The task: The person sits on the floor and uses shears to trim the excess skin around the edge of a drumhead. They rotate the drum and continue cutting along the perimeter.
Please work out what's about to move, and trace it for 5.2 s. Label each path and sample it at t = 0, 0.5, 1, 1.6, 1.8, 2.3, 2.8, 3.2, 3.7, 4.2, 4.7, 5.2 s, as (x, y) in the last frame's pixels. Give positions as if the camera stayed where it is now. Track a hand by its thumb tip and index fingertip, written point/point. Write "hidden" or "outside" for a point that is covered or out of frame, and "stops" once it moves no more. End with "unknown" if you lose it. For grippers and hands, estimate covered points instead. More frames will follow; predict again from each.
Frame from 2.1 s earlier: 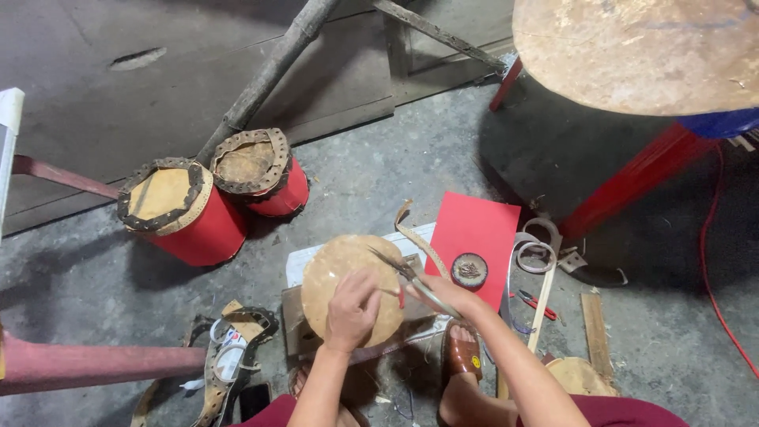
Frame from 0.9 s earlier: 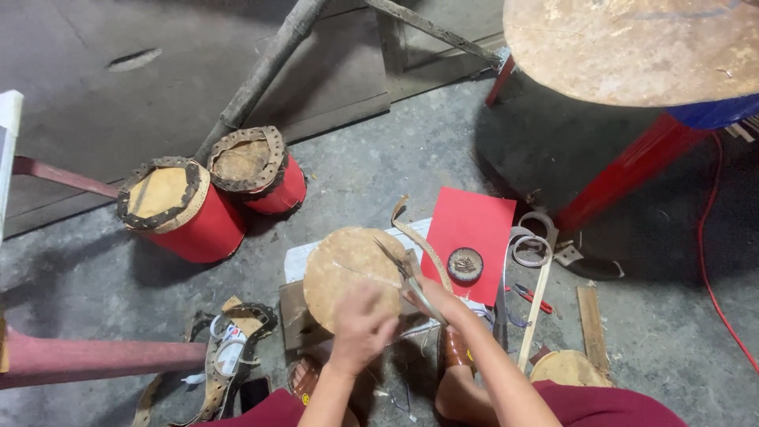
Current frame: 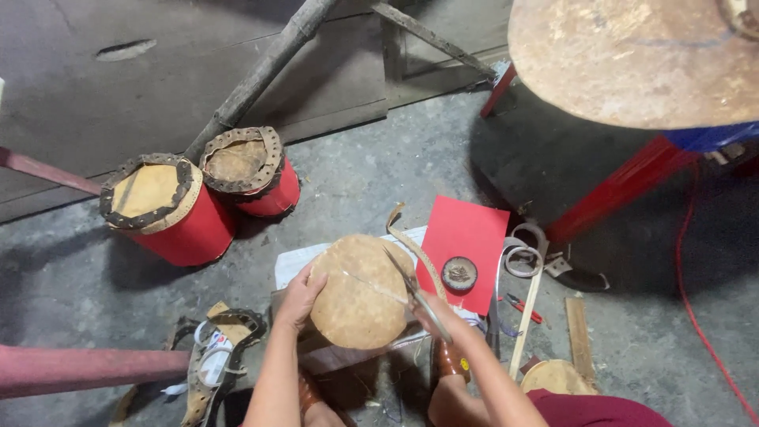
large metal shears: (416, 294) (418, 303) (421, 302) (423, 291) (425, 284) (428, 284) (420, 305) (419, 295) (422, 292) (422, 282) (424, 276) (429, 271)
left hand: (328, 272)/(322, 256) (333, 259)/(341, 254) (334, 262)/(342, 258) (339, 265)/(342, 255) (340, 264)/(342, 255) (341, 263)/(344, 253) (340, 255)/(318, 229) (342, 283)/(326, 254) (350, 284)/(328, 253) stops
right hand: (413, 297)/(414, 309) (408, 309)/(420, 322) (408, 308)/(419, 321) (406, 303)/(419, 304) (411, 297)/(427, 301) (417, 297)/(429, 305) (412, 324)/(413, 317) (406, 309)/(411, 305) (422, 300)/(424, 308) (411, 297)/(414, 302) (419, 286)/(426, 287) (422, 290)/(431, 285)

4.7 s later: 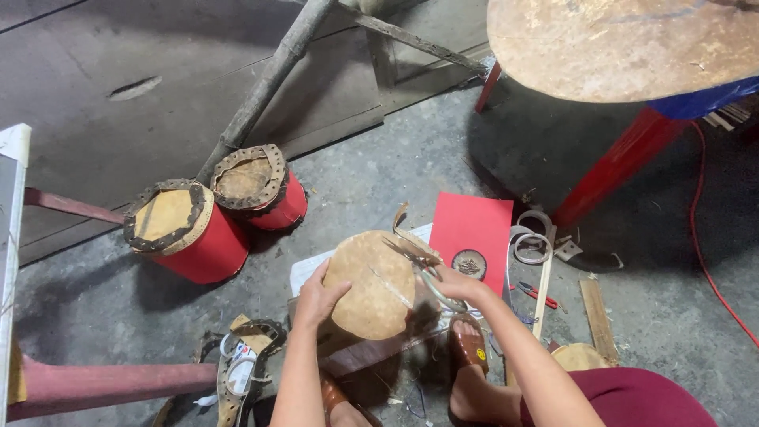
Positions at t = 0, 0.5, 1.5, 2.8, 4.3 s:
left hand: (356, 284)/(334, 257) (355, 285)/(334, 258) (360, 278)/(345, 247) (360, 274)/(343, 257) (364, 274)/(349, 255)
right hand: (422, 280)/(430, 281) (425, 283)/(435, 279) (438, 304)/(442, 283) (428, 289)/(435, 282) (431, 277)/(446, 281)

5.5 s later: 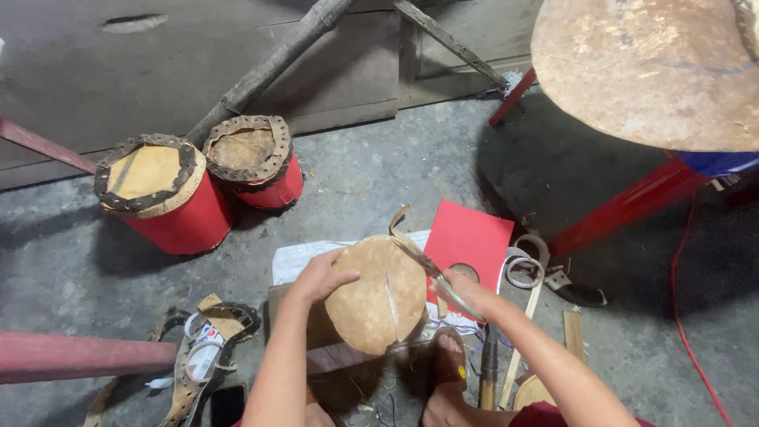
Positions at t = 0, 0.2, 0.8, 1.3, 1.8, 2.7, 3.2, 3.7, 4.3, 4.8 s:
large metal shears: (438, 278) (443, 284) (443, 267) (444, 265) (444, 266) (438, 261) (437, 260) (435, 282) (436, 281) (436, 274)
left hand: (368, 276)/(354, 252) (372, 271)/(355, 246) (369, 269)/(349, 254) (369, 272)/(349, 255) (367, 273)/(348, 256) (368, 273)/(350, 256) (368, 273)/(350, 256) (351, 267)/(328, 241) (350, 274)/(344, 261) (354, 274)/(345, 258)
right hand: (432, 288)/(443, 293) (434, 294)/(445, 297) (437, 278)/(450, 281) (444, 276)/(453, 279) (437, 276)/(451, 279) (438, 281)/(446, 273) (436, 274)/(442, 269) (426, 296)/(435, 290) (436, 294)/(440, 302) (430, 289)/(438, 288)

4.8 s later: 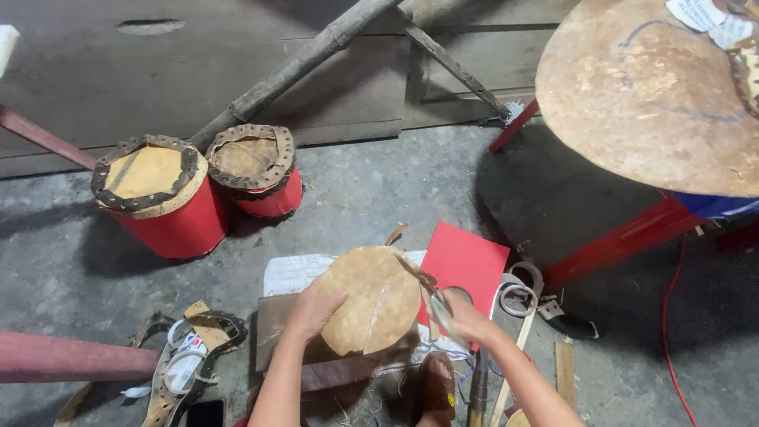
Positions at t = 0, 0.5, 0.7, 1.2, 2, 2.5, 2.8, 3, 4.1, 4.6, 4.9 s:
large metal shears: (433, 297) (433, 293) (431, 288) (433, 288) (433, 285) (432, 281) (436, 285) (437, 292) (438, 311) (446, 319) (450, 315)
left hand: (351, 292)/(342, 274) (356, 292)/(339, 274) (348, 293)/(346, 278) (351, 293)/(344, 276) (352, 294)/(343, 282) (353, 295)/(342, 282) (352, 295)/(341, 283) (353, 296)/(341, 281) (366, 290)/(354, 253) stops
right hand: (426, 312)/(434, 311) (432, 316)/(437, 313) (427, 303)/(432, 302) (435, 292)/(443, 305) (433, 295)/(437, 298) (431, 294)/(437, 293) (430, 305)/(430, 295) (430, 314)/(435, 310) (423, 334)/(432, 330) (442, 330)/(449, 344) (443, 338)/(446, 327)

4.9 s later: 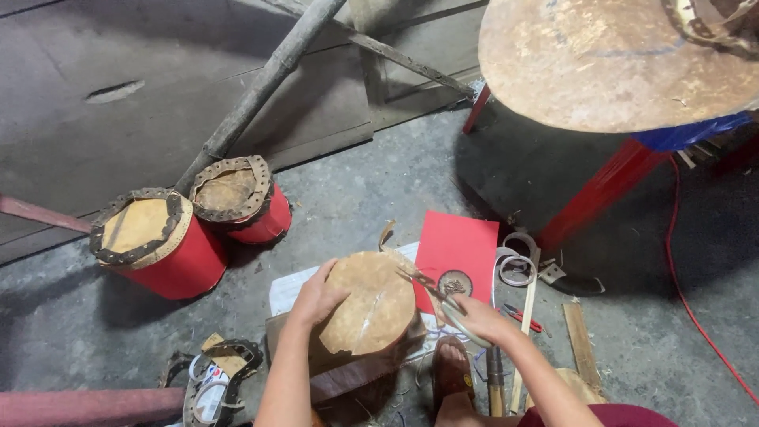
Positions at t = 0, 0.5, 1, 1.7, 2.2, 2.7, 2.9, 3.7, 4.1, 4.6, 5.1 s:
red drum with smooth tan skin head: (366, 305) (366, 303) (366, 303) (365, 305) (366, 304) (365, 307) (365, 307) (366, 309) (365, 309) (360, 307) (342, 306)
large metal shears: (441, 298) (430, 290) (429, 294) (420, 299) (418, 306) (419, 298) (415, 297) (423, 303) (418, 300) (440, 297) (423, 311)
left hand: (353, 291)/(339, 261) (352, 293)/(339, 261) (354, 292)/(339, 261) (348, 292)/(343, 264) (350, 290)/(343, 264) (348, 293)/(341, 265) (347, 293)/(342, 265) (346, 296)/(343, 266) (346, 295)/(343, 265) (310, 299)/(297, 290) (325, 300)/(294, 278)
right hand: (437, 320)/(442, 309) (414, 303)/(428, 302) (422, 304)/(425, 298) (412, 311)/(422, 322) (410, 310)/(413, 319) (412, 301)/(424, 319) (410, 303)/(416, 317) (415, 307)/(411, 325) (407, 305)/(410, 316) (423, 300)/(424, 295) (403, 319)/(407, 311)

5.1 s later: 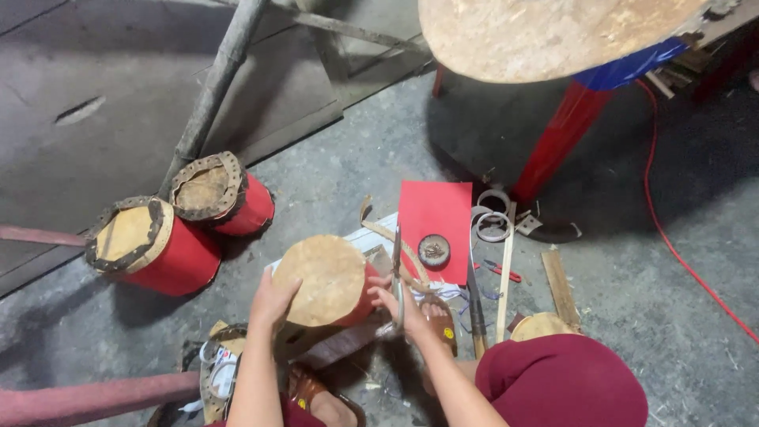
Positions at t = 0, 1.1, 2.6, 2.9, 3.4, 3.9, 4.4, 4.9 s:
large metal shears: (397, 278) (389, 314) (382, 300) (385, 300) (384, 302) (388, 295) (387, 297) (388, 286)
left hand: (304, 280)/(275, 263) (313, 262)/(289, 232) (358, 285)/(338, 235) (361, 285)/(338, 235) (362, 286)/(338, 237) (362, 286)/(338, 240) stops
right hand: (378, 287)/(383, 280) (379, 325)/(392, 322) (378, 331)/(395, 303) (379, 324)/(391, 308) (385, 322)/(390, 318) (381, 308)/(394, 306) (384, 310)/(392, 314) (379, 298)/(394, 296)

